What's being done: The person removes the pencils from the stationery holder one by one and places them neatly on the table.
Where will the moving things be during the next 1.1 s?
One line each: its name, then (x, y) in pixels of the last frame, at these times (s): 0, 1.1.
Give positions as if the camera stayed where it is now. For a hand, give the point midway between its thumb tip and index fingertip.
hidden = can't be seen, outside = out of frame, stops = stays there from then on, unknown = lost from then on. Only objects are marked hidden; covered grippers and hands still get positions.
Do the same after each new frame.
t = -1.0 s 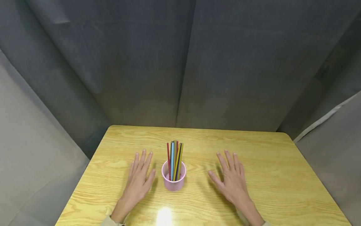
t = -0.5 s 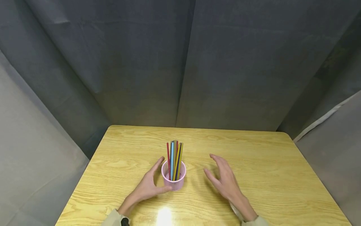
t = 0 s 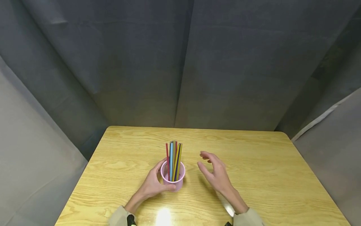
right hand: (207, 157) (192, 155)

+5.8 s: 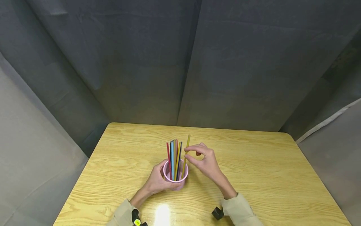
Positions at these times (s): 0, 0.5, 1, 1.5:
yellow pencil: (186, 156) (187, 155) (188, 152) (191, 147)
right hand: (193, 153) (195, 151) (197, 147) (200, 143)

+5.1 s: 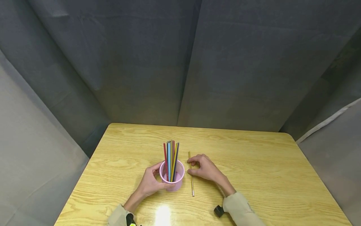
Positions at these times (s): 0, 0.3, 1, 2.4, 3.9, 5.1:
dark striped pencil: (177, 162) (177, 162) (177, 162) (177, 162) (179, 159) (188, 150)

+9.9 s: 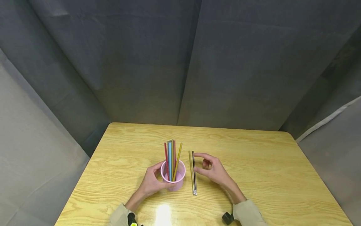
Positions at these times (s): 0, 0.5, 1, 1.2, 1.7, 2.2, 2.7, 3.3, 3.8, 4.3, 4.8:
yellow pencil: (178, 162) (178, 162) (178, 162) (178, 162) (178, 162) (178, 162) (178, 162) (178, 162) (180, 160) (182, 158) (186, 156)
right hand: (201, 161) (196, 162) (190, 163) (189, 163) (188, 163) (188, 163) (187, 164) (186, 163) (188, 162) (190, 159) (193, 155)

